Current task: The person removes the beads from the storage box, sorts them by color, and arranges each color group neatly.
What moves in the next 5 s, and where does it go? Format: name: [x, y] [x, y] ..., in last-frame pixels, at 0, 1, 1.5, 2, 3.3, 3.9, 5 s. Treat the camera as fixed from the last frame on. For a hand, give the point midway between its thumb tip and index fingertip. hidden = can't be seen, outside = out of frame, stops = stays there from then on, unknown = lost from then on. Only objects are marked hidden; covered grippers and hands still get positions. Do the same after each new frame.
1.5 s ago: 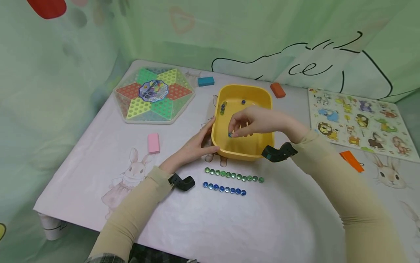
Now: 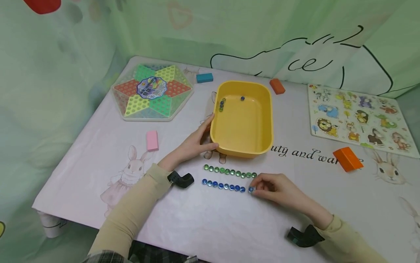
green glass bead: [220, 110] [220, 110] [220, 110] [220, 110] [221, 111] [225, 115] [263, 147]
right hand: [261, 191] [259, 191] [281, 154] [252, 124] [231, 113] [235, 115] [274, 147]

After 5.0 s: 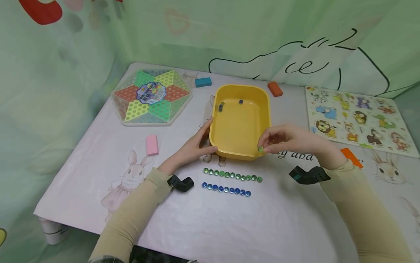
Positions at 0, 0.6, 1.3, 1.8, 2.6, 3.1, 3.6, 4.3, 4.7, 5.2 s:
green glass bead: [261, 149] [268, 178] [266, 180] stops
blue glass bead: [220, 106] [220, 106] [220, 106] [220, 106] [220, 106] [220, 106] [220, 108] [221, 109] [222, 114] [245, 135]
right hand: [272, 149] [278, 177] [275, 181] [277, 177] [237, 122] [233, 108] [231, 110] [230, 114] [234, 116] [256, 136]

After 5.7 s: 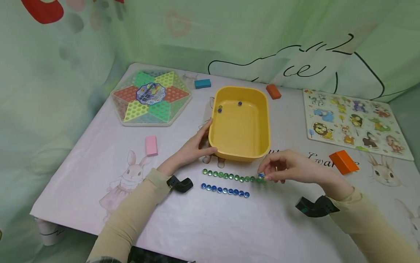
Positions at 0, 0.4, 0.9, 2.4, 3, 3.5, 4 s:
blue glass bead: [261, 176] [261, 192] [254, 195] stops
right hand: [272, 176] [271, 193] [264, 197] [262, 145] [233, 114] [231, 112] [229, 117]

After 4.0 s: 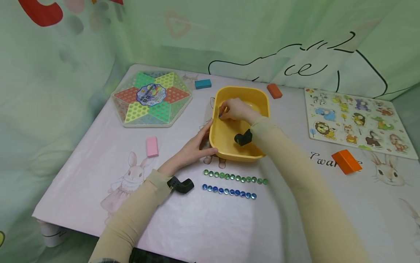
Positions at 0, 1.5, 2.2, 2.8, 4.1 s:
blue glass bead: [220, 115] [259, 162] [268, 195] [266, 199] [264, 202]
right hand: [230, 117] [269, 164] [276, 197] [274, 201] [271, 165]

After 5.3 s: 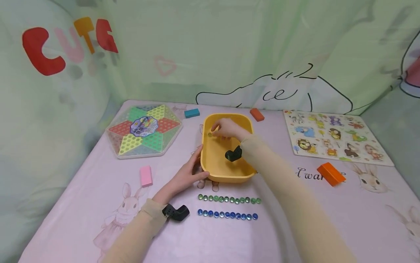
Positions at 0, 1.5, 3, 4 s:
green glass bead: [209, 134] [237, 148] [264, 200] [264, 201]
right hand: [222, 134] [247, 149] [273, 202] [278, 191]

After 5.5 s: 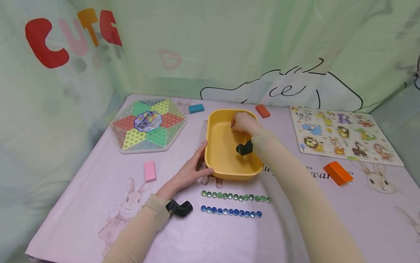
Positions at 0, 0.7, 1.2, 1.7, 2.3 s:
blue glass bead: [232, 127] [229, 136] [239, 143] [264, 179] [276, 211]
right hand: [241, 129] [239, 134] [248, 145] [273, 180] [283, 211]

